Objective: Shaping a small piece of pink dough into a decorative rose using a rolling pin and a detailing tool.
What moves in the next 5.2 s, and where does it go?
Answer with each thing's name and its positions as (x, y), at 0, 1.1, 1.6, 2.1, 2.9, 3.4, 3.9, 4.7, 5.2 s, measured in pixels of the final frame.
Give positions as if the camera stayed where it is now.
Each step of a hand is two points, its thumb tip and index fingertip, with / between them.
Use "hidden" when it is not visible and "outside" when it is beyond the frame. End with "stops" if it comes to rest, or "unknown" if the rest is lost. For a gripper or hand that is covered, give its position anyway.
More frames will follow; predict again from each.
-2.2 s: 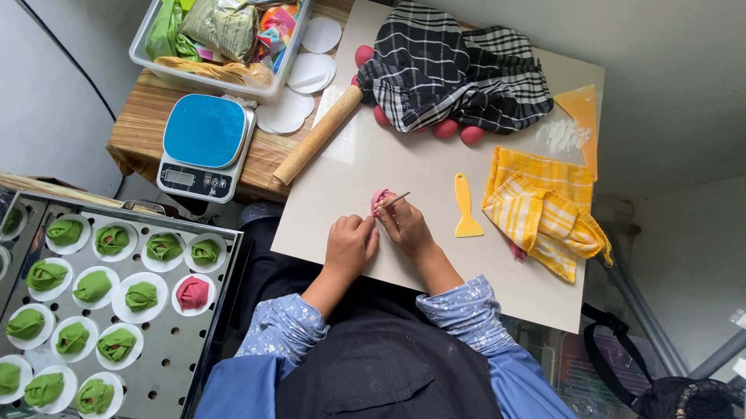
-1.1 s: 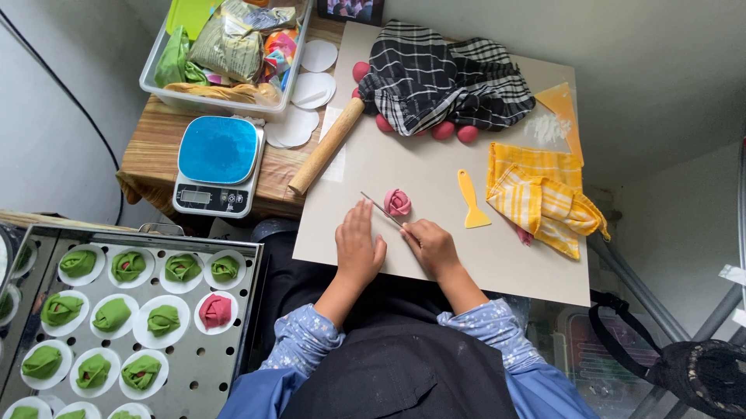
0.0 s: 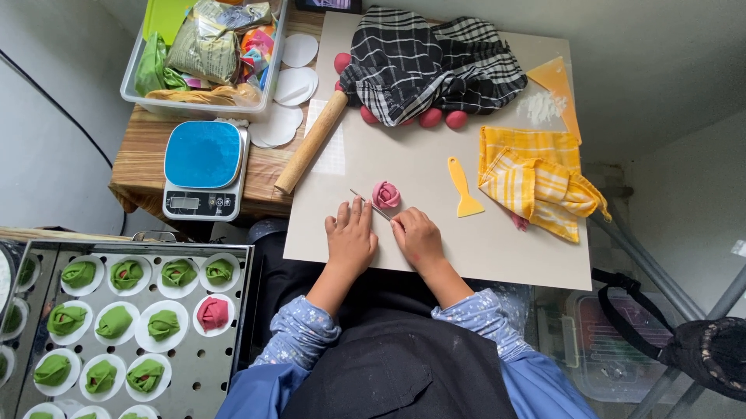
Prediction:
thin metal detailing tool: (375, 208) (392, 212) (452, 156) (444, 156) (435, 157) (421, 160) (421, 160) (411, 139) (405, 148)
left hand: (369, 233)/(369, 203) (365, 224)/(367, 201) (391, 215)/(375, 172) (397, 213)/(386, 169) (400, 217)/(383, 176) (402, 218)/(389, 185) (400, 218)/(389, 184) (400, 215)/(384, 176) (354, 169)/(349, 153)
right hand: (394, 223)/(398, 222) (402, 223)/(408, 223) (439, 179)/(434, 174) (416, 177)/(412, 177) (419, 171)/(415, 173) (408, 175)/(404, 179) (410, 174)/(404, 179) (427, 167)/(420, 160) (417, 178)/(414, 171)

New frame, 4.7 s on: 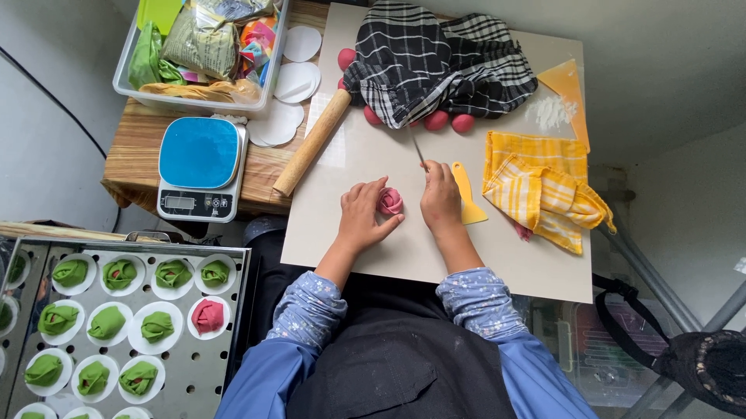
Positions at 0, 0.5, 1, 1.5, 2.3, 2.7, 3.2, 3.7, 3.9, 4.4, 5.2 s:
thin metal detailing tool: (418, 151) (411, 158) (417, 156) (420, 156) (420, 181) stops
small yellow plastic scraper: (466, 196) (466, 196) (466, 196) (466, 196) (464, 198) (463, 213) (442, 184) (433, 174) (422, 177) (409, 182) (401, 186)
white paper circle: hidden hidden hidden (278, 128) (345, 207) (344, 208) (342, 209) (345, 208) (343, 207) (343, 207) (352, 207)
left hand: (402, 220)/(386, 179) (355, 170)/(351, 154) (289, 143)/(278, 119) (284, 127)/(281, 125) (331, 203)/(337, 187) (324, 204)/(335, 187) (322, 204)/(333, 187) (324, 202)/(334, 185) (323, 202)/(333, 186) (322, 203)/(331, 186) (335, 203)/(344, 188)
right hand: (431, 172)/(424, 164) (420, 182)/(418, 174) (416, 182)/(415, 177) (417, 182)/(415, 177) (461, 208)/(467, 201) (460, 221)/(472, 199) (449, 177)/(451, 179) (434, 172)/(458, 155) (427, 174)/(446, 156) (410, 182)/(426, 162) (398, 188)/(416, 168)

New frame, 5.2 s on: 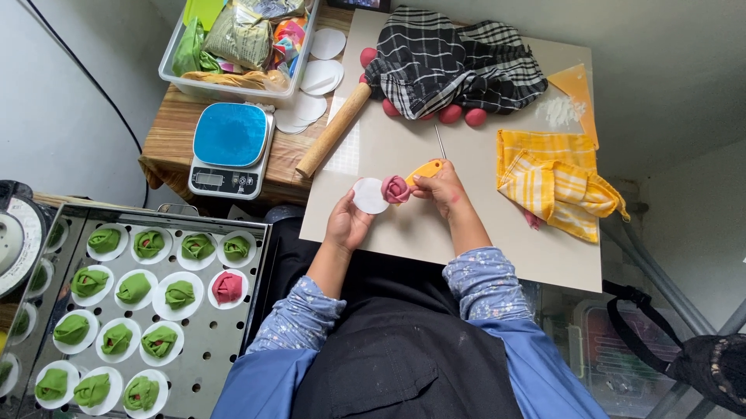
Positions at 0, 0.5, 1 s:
pink dough rose: (395, 190) (389, 204) (389, 205)
white paper circle: (369, 196) (387, 207) (389, 209)
left hand: (354, 190)/(362, 177) (371, 202)/(381, 192) (373, 202)/(384, 193)
right hand: (414, 178)/(432, 161) (404, 188)/(421, 165) (404, 181)/(413, 157)

